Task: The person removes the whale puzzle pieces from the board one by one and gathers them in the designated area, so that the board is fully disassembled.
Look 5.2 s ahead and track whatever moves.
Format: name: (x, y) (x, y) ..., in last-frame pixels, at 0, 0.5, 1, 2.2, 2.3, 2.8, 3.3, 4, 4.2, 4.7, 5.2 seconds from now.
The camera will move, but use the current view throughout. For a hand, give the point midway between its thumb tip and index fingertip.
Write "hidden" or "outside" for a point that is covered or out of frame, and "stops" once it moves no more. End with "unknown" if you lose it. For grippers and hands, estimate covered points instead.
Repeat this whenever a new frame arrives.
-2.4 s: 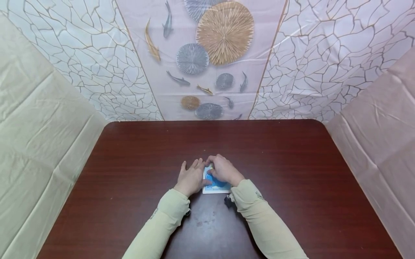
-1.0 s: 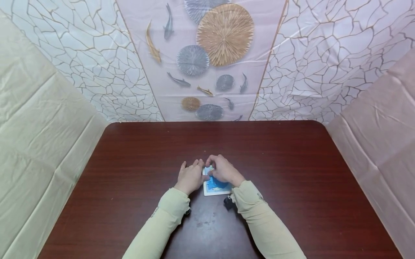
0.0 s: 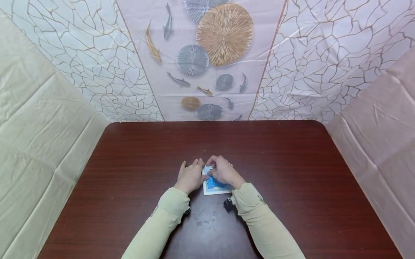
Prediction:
pale blue corner puzzle piece: (207, 170) (209, 169) (222, 160) (256, 164) stops
right hand: (212, 169) (213, 167) (224, 159) (260, 161) (260, 161) (260, 161) (259, 161) (260, 161) (260, 160) (242, 160) (218, 171)

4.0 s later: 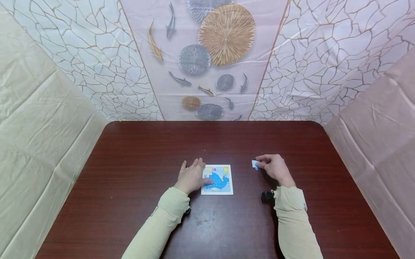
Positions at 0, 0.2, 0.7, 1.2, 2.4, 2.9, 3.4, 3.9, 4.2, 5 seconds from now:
right hand: (260, 161) (260, 160) (242, 160) (219, 171) stops

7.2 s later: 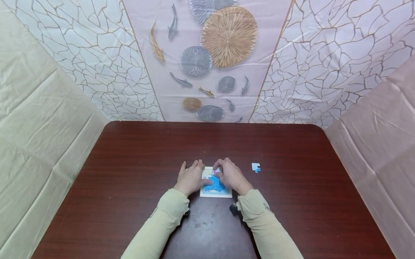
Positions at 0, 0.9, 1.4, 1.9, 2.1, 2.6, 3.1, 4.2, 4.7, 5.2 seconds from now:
puzzle piece with pink spot: (217, 171) (216, 171) (216, 172) (218, 173) (219, 171) (228, 166) (263, 160) (270, 166) stops
right hand: (219, 172) (219, 170) (218, 172) (220, 173) (221, 172) (231, 165) (268, 157) (276, 164) stops

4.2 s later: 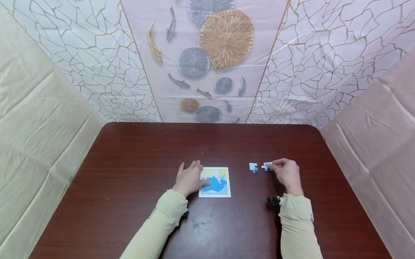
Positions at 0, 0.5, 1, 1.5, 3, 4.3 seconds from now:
right hand: (273, 164) (273, 164) (273, 165) (273, 165) (275, 164) (226, 174)

